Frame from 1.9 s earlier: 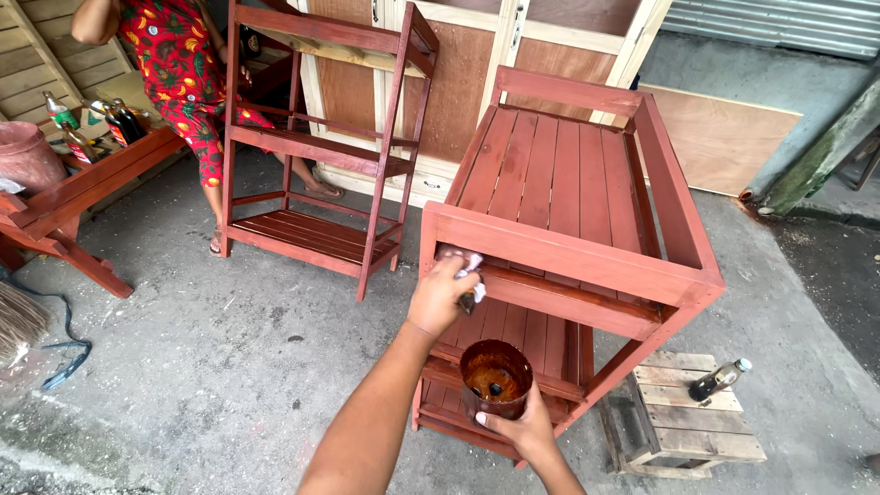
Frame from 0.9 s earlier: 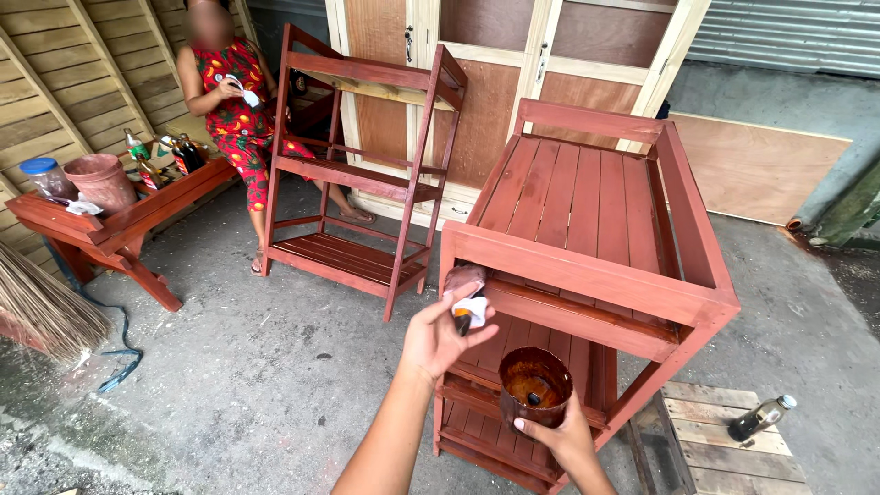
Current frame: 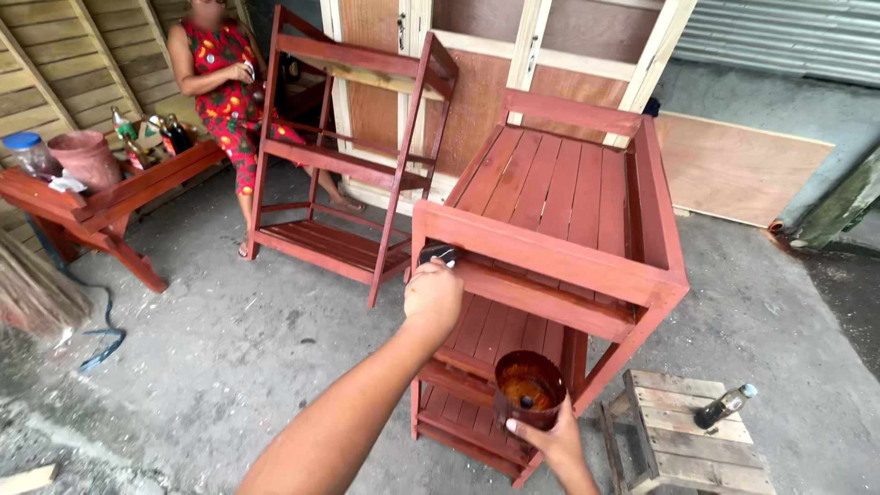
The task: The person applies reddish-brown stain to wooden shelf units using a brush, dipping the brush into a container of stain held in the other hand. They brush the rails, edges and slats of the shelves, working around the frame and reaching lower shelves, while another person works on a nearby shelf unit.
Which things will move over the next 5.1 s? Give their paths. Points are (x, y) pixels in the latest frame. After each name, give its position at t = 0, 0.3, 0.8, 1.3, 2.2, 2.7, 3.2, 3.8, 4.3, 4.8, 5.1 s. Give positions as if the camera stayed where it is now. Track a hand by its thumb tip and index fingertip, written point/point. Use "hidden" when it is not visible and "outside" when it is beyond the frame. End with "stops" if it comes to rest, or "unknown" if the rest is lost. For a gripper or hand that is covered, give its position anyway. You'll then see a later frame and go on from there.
cloth-wrapped paintbrush with yellow and black handle: (437, 260) (444, 258) (460, 288) (447, 259) (446, 257) (587, 301) (508, 280) (536, 385) (568, 422) (602, 460) (579, 469)
round brown stain container: (528, 391) (526, 392) (496, 397) (523, 401) (539, 405) (558, 416) (558, 407) (552, 420) (597, 481) (589, 476) (586, 468)
left hand: (437, 283)/(429, 254) (447, 272)/(435, 246) (444, 321)/(453, 285) (447, 281)/(438, 251) (456, 275)/(454, 274) (590, 332)/(590, 333) (499, 289)/(494, 288) (512, 370)/(525, 363) (581, 465)/(588, 445) (570, 472)/(611, 444) (555, 459)/(578, 464)
right hand: (511, 421)/(540, 377) (508, 423)/(537, 381) (481, 431)/(509, 384) (506, 436)/(537, 389) (519, 438)/(554, 394) (529, 442)/(564, 396) (538, 441)/(576, 395) (526, 447)/(572, 396) (538, 474)/(593, 427) (546, 482)/(609, 430) (540, 479)/(601, 425)

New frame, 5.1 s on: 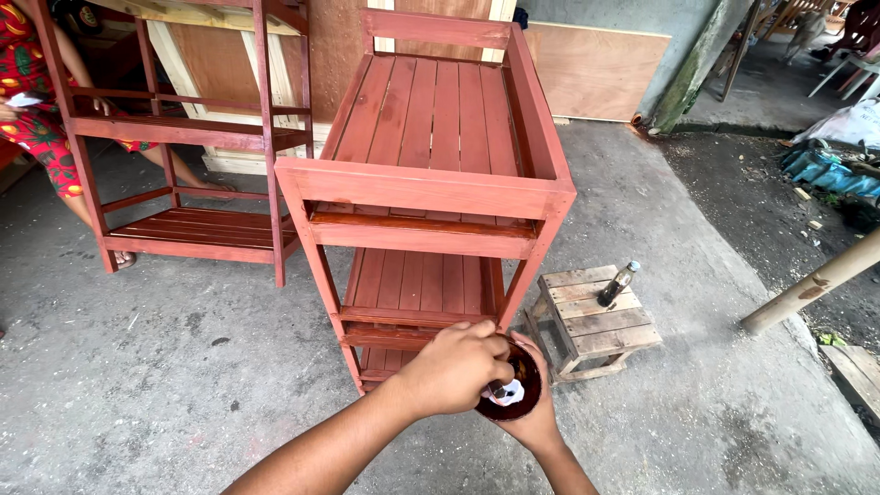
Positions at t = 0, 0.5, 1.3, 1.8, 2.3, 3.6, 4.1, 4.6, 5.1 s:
cloth-wrapped paintbrush with yellow and black handle: (503, 389) (510, 397) (523, 397) (476, 342) (434, 362) (387, 283) (507, 300) (294, 295) (408, 291)
round brown stain container: (512, 382) (515, 380) (525, 379) (516, 363) (494, 360) (534, 369) (584, 376) (521, 366) (506, 360)
left hand: (481, 387)/(502, 384) (487, 398)/(503, 395) (507, 398)/(516, 389) (478, 356)/(474, 331) (442, 377)/(435, 355) (398, 290)/(387, 277) (510, 307)/(505, 300) (303, 294)/(286, 296) (410, 297)/(405, 295)
right hand: (474, 405)/(518, 340) (474, 406)/(517, 340) (482, 408)/(530, 343) (495, 393)/(533, 345) (478, 388)/(514, 336) (517, 386)/(546, 335) (556, 396)/(586, 348) (499, 383)/(527, 337) (489, 382)/(517, 338)

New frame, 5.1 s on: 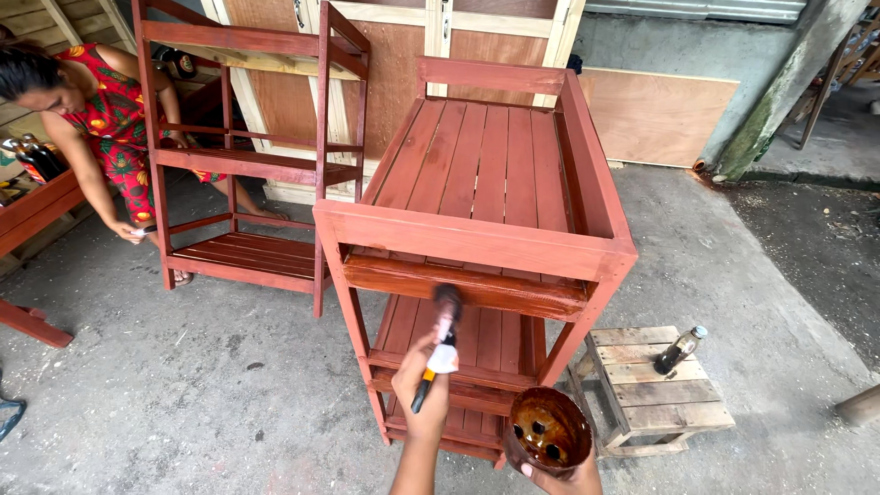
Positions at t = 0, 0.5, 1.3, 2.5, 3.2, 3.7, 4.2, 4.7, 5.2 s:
cloth-wrapped paintbrush with yellow and black handle: (441, 346) (360, 319) (540, 350) (495, 339) (511, 365) (502, 369) (495, 369) (489, 373) (505, 370)
round brown stain container: (547, 432) (567, 442) (618, 470) (618, 447) (633, 459) (617, 456) (612, 453) (604, 447) (614, 455)
left hand: (443, 353)/(438, 350) (374, 323)/(366, 323) (550, 366)/(547, 350) (497, 346)/(490, 340) (515, 369)/(499, 363) (506, 375)/(492, 365) (496, 376)/(482, 367) (475, 375)/(471, 362) (493, 385)/(487, 365)
right hand: (525, 457)/(561, 407) (543, 464)/(584, 414) (590, 493)/(635, 444) (592, 468)/(637, 418) (606, 479)/(643, 430) (589, 475)/(634, 428) (586, 473)/(627, 427) (578, 468)/(620, 422) (590, 475)/(630, 432)

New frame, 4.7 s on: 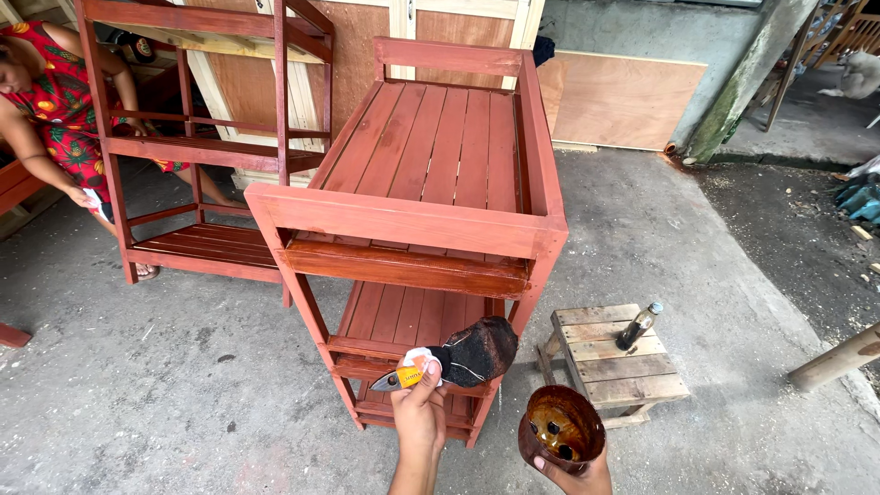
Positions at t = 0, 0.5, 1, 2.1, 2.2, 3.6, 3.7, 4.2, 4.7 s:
cloth-wrapped paintbrush with yellow and black handle: (445, 362) (462, 358) (464, 359) (448, 336) (427, 333) (399, 446) (398, 440) (379, 415) (415, 423)
round brown stain container: (561, 429) (571, 436) (571, 436) (560, 424) (548, 420) (405, 413) (402, 410) (389, 400) (435, 404)
left hand: (430, 364)/(427, 351) (449, 373)/(444, 353) (444, 370)/(444, 355) (449, 349)/(443, 345) (423, 347)/(418, 344) (389, 452)/(412, 443) (387, 445)/(410, 437) (367, 423)/(391, 411) (406, 435)/(430, 422)
right hand: (536, 450)/(577, 404) (547, 457)/(587, 413) (546, 456)/(588, 408) (535, 447)/(576, 401) (526, 447)/(565, 399) (371, 451)/(417, 380) (368, 447)/(412, 377) (349, 440)/(391, 367) (405, 441)/(442, 369)

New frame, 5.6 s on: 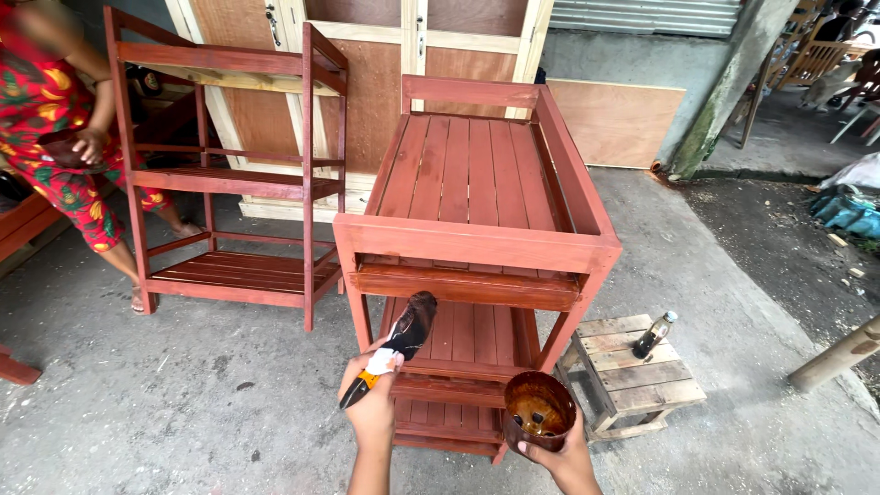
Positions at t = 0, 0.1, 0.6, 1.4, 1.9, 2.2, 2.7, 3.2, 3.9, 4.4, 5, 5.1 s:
cloth-wrapped paintbrush with yellow and black handle: (390, 351) (413, 345) (325, 341) (488, 337) (558, 366) (522, 352) (384, 338) (339, 343) (380, 322) (547, 345) (464, 330) (401, 327)
round brown stain container: (538, 411) (533, 406) (521, 394) (617, 419) (627, 440) (617, 440) (570, 420) (547, 421) (578, 428) (611, 438) (609, 430) (602, 426)
left hand: (400, 361)/(389, 357) (419, 354)/(411, 351) (333, 344)/(322, 347) (497, 350)/(493, 346) (562, 377)/(555, 373) (524, 354)/(520, 355) (388, 346)/(379, 343) (352, 343)/(342, 349) (392, 321)/(383, 325) (556, 355)/(551, 353) (467, 337)/(457, 328) (405, 332)/(396, 328)
right hand: (521, 442)/(555, 391) (516, 436)/(549, 388) (507, 422)/(537, 371) (601, 449)/(631, 398) (608, 470)/(642, 419) (600, 468)/(635, 420) (555, 456)/(582, 399) (535, 453)/(559, 395) (564, 459)/(589, 404) (594, 471)/(625, 420) (593, 463)/(624, 413) (586, 459)/(615, 412)

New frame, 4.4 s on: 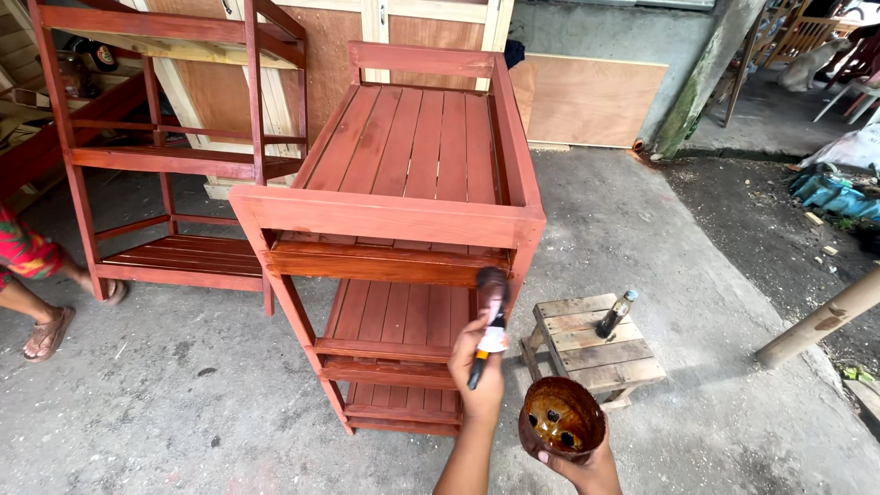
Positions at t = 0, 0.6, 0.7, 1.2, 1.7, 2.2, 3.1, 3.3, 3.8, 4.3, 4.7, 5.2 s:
cloth-wrapped paintbrush with yellow and black handle: (491, 327) (404, 313) (338, 310) (282, 264) (355, 256) (500, 276) (529, 387) (548, 410) (522, 410) (522, 381) (455, 309) (375, 272)
round brown stain container: (561, 419) (560, 412) (553, 408) (492, 390) (503, 393) (540, 400) (535, 390) (541, 396) (519, 377) (523, 352) stops
left hand: (500, 337)/(494, 335) (408, 320)/(397, 310) (343, 316)/(332, 311) (282, 277)/(283, 260) (355, 257)/(357, 248) (509, 286)/(510, 267) (507, 395)/(540, 379) (538, 413)/(557, 406) (513, 410)/(525, 402) (513, 380)/(527, 374) (464, 319)/(456, 300) (380, 278)/(363, 264)
right hand: (542, 453)/(577, 401) (541, 445)/(576, 395) (535, 441)/(567, 394) (480, 428)/(505, 370) (489, 425)/(517, 376) (524, 435)/(553, 384) (509, 430)/(541, 346) (498, 427)/(542, 350) (493, 406)/(533, 346) (499, 377)/(543, 322) (500, 391)/(534, 348) (501, 389)/(534, 344)

